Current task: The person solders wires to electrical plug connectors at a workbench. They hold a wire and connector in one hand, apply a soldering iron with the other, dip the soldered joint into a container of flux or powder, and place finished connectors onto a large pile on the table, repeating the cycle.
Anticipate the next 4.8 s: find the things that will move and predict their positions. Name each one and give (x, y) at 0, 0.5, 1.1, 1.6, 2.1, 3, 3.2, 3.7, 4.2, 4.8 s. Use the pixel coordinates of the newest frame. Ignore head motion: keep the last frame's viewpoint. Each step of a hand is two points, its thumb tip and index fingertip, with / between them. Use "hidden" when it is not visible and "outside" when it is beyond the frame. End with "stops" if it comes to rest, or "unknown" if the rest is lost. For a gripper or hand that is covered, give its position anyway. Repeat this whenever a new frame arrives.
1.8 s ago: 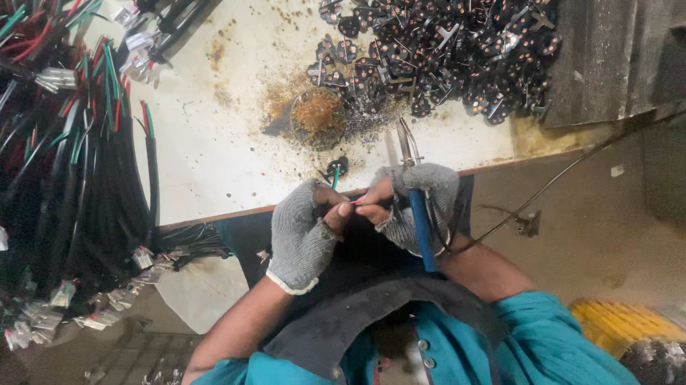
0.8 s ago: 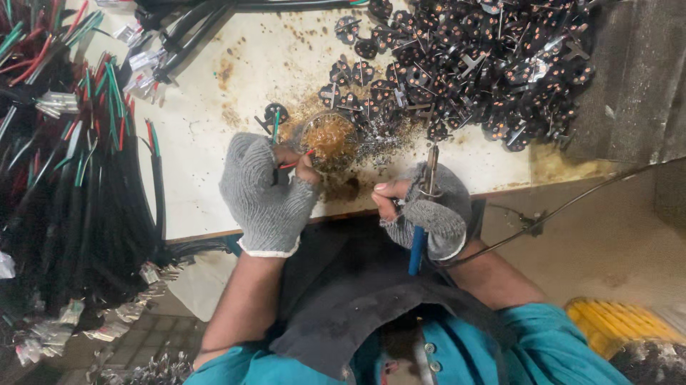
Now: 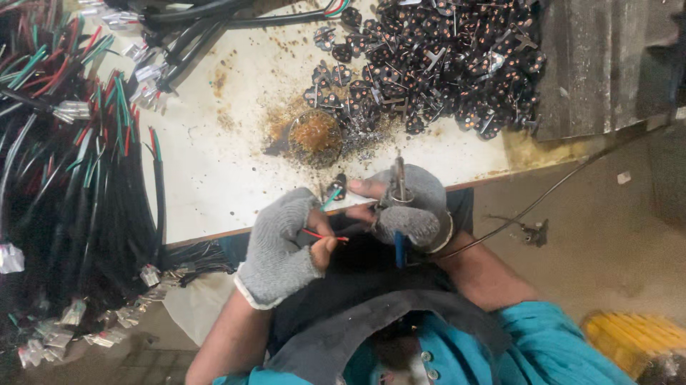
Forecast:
blue-handled soldering iron: (400, 212) (382, 214) (376, 207) (375, 207) (398, 240) (395, 241) (396, 236) (394, 244) (394, 243) (422, 209)
black cable with red and green wires and round connector: (307, 222) (330, 234) (321, 207) (322, 201) (324, 200) (326, 199) (326, 198) (326, 202) (324, 201) (324, 196)
left hand: (330, 240)/(318, 240) (347, 256)/(339, 245) (333, 206)/(328, 200) (333, 198)/(325, 198) (337, 199)/(327, 201) (339, 201)/(331, 199) (337, 202)/(328, 199) (339, 205)/(330, 203) (338, 206)/(330, 201) (333, 196)/(326, 199)
right hand: (361, 196)/(358, 187) (365, 206)/(353, 201) (352, 205)/(351, 192) (352, 208)/(344, 189) (377, 236)/(371, 221) (380, 241)/(388, 243) (380, 236)/(376, 228) (390, 255)/(387, 245) (382, 251)/(381, 243) (393, 220)/(405, 205)

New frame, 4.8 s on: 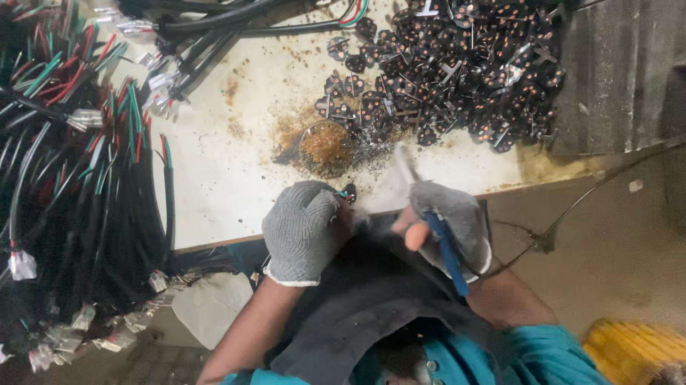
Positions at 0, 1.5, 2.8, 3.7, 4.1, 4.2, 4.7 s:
blue-handled soldering iron: (432, 219) (417, 183) (411, 200) (417, 194) (398, 209) (401, 207) (399, 201)
black cable with red and green wires and round connector: (332, 203) (335, 203) (332, 199) (223, 111) hidden hidden hidden
black cable with red and green wires: (170, 203) (170, 203) (170, 203) (170, 203) (170, 203) (170, 203) (103, 214)
round black connector disc: hidden hidden (373, 172) (370, 175) (367, 184) stops
left hand: (341, 203)/(334, 206) (345, 204)/(337, 206) (345, 195)/(336, 194) (288, 128)/(251, 64) (330, 224)/(328, 218) (248, 195)/(238, 195) (109, 212)/(104, 214)
right hand: (402, 229)/(415, 214) (388, 176)/(385, 169) (369, 193)/(373, 179) (376, 194)/(381, 172) (376, 201)/(371, 196) (373, 197)/(374, 193) (363, 194)/(371, 186)

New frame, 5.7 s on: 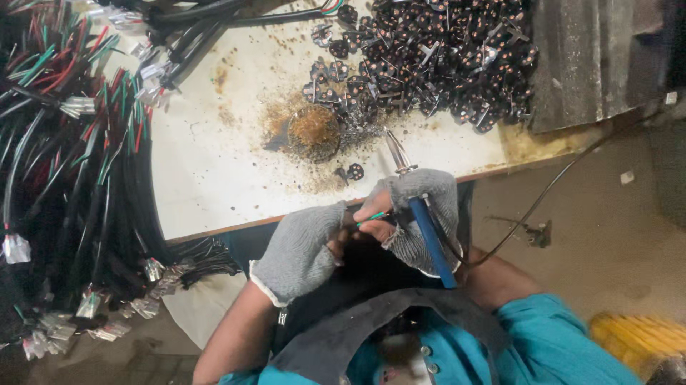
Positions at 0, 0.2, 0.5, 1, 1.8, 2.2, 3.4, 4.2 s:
blue-handled soldering iron: (419, 209) (407, 217) (416, 212) (414, 213) (420, 206) (416, 208) (398, 194) (409, 213)
black cable with red and green wires: (338, 227) (326, 245) (332, 236) (328, 233) (322, 225) (319, 225) (260, 166) (319, 210)
round black connector disc: (355, 171) (355, 171) (355, 171) (355, 171) (355, 171) (355, 171) (355, 178) (343, 185)
left hand: (341, 243)/(339, 235) (331, 266)/(331, 246) (354, 244)/(344, 234) (357, 238)/(340, 233) (355, 227)/(343, 222) (349, 223)/(344, 218) (291, 157)/(281, 163) (335, 215)/(331, 203)
right hand: (361, 228)/(362, 217) (351, 232)/(357, 226) (361, 225)/(364, 220) (357, 216)/(365, 216) (363, 222)/(371, 219) (360, 222)/(367, 217) (366, 187)/(370, 186) (376, 241)/(379, 194)

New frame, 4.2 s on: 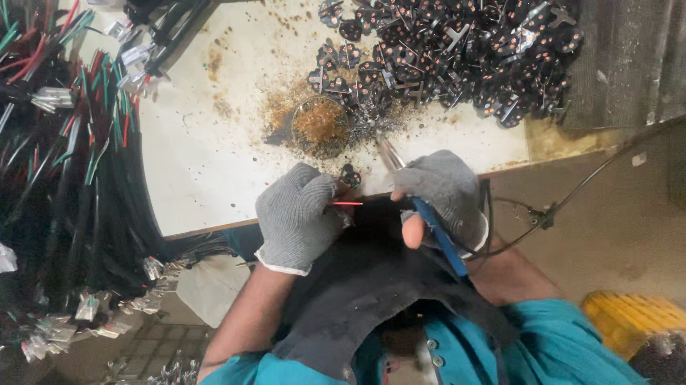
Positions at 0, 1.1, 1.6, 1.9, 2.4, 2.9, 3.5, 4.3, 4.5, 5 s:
blue-handled soldering iron: (422, 211) (404, 233) (417, 231) (415, 228) (411, 231) (416, 229) (408, 187) (424, 214) (423, 227) (418, 228)
left hand: (342, 207)/(338, 196) (345, 203)/(340, 188) (347, 205)/(338, 188) (347, 204)/(342, 185) (347, 205)/(341, 187) (345, 203)/(341, 189) (347, 200)/(345, 183) stops
right hand: (386, 240)/(390, 189) (387, 237)/(379, 225) (400, 229)/(389, 213) (397, 232)/(391, 217) (393, 221)/(393, 218) (391, 216)/(390, 208) (376, 184)/(365, 171) (398, 212)/(399, 187) (399, 222)/(393, 207) (393, 230)/(386, 212)

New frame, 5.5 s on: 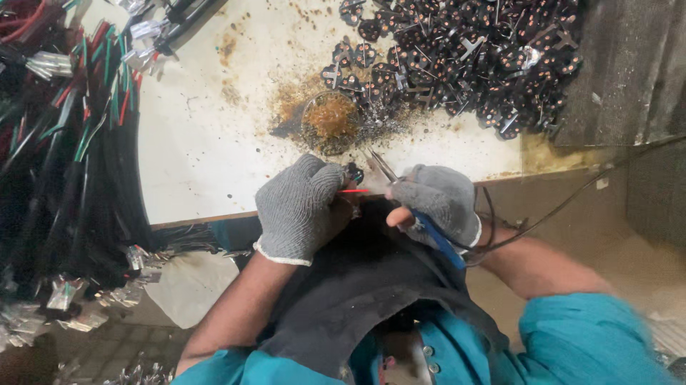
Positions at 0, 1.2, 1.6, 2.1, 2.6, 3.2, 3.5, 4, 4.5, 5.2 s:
blue-handled soldering iron: (416, 212) (416, 205) (419, 200) (421, 203) (430, 185) (422, 194) (419, 189) (415, 201) (417, 195) (386, 197)
black cable with red and green wires: (332, 192) (324, 209) (332, 212) (326, 211) (262, 145) (258, 153) (260, 145) (303, 218) (340, 222) (323, 196)
round black connector disc: (355, 174) (344, 171) (351, 174) (336, 166) (273, 95) (278, 113) (283, 105) (343, 188) (369, 195) (349, 182)
left hand: (347, 200)/(344, 185) (340, 212)/(331, 209) (341, 216)/(343, 207) (358, 217)/(347, 210) (293, 142)/(282, 147) (293, 147)/(282, 153) (294, 142)/(285, 145) (331, 239)/(316, 236) (361, 242)/(351, 234) (335, 199)/(328, 193)
right hand: (386, 215)/(396, 195) (370, 221)/(375, 203) (364, 202)/(370, 200) (366, 212)/(375, 206) (383, 172)/(389, 170) (376, 180)/(379, 175) (375, 173)/(380, 173) (360, 203)/(365, 177) (373, 189)/(380, 179) (354, 202)/(361, 185)

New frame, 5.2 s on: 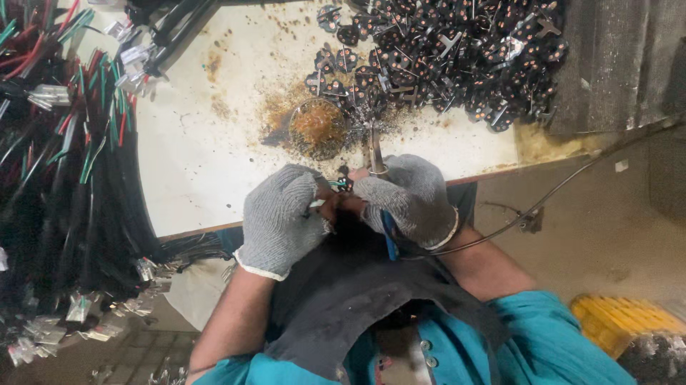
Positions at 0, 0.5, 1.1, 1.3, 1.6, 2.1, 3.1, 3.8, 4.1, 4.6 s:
blue-handled soldering iron: (382, 197) (381, 200) (401, 222) (404, 231) (407, 235) (399, 234) (400, 236) (411, 231) (442, 168) (442, 129)
left hand: (333, 202)/(324, 196) (339, 195)/(327, 192) (337, 194)/(328, 193) (338, 197)/(329, 194) (340, 199)/(329, 199) (342, 205)/(336, 197) (344, 210)/(331, 201) (341, 201)/(328, 197) (340, 194)/(329, 194) (342, 195)/(329, 197)
right hand: (351, 204)/(355, 187) (353, 202)/(349, 184) (371, 233)/(371, 196) (380, 233)/(376, 218) (393, 238)/(384, 226) (383, 236)/(383, 231) (385, 238)/(386, 234) (384, 208)/(398, 216) (425, 149)/(415, 144) (392, 123)/(411, 116)

